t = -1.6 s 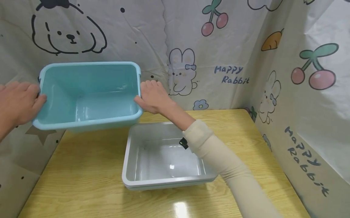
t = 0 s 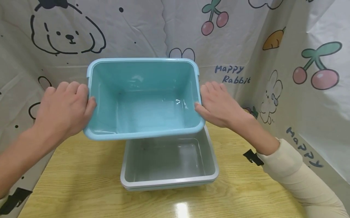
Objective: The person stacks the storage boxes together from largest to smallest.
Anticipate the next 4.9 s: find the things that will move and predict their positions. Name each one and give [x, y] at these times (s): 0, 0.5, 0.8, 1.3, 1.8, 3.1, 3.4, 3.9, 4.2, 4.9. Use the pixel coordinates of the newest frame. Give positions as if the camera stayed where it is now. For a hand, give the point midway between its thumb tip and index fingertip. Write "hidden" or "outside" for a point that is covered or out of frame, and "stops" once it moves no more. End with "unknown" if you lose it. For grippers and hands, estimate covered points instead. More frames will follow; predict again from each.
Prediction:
light blue plastic storage box: [144, 99] [154, 111] [159, 117] [166, 128] [168, 131] [167, 142] [168, 144] [169, 145] [169, 147] [169, 149]
left hand: [85, 102] [95, 112] [99, 117] [110, 125] [111, 128] [119, 139] [121, 141] [122, 143] [123, 145] [125, 147]
right hand: [197, 102] [208, 113] [214, 118] [217, 128] [219, 132] [212, 140] [211, 142] [210, 144] [209, 145] [209, 147]

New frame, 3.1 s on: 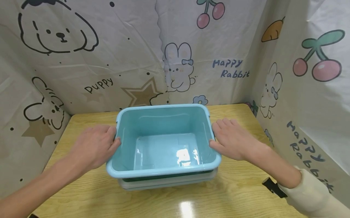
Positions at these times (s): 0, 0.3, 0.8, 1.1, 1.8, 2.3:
light blue plastic storage box: [164, 141] [164, 142] [165, 144] [165, 146] stops
left hand: [113, 139] [116, 141] [117, 143] [119, 145] [121, 147] [121, 147]
right hand: [210, 138] [209, 139] [208, 141] [207, 143] [207, 145] [206, 146]

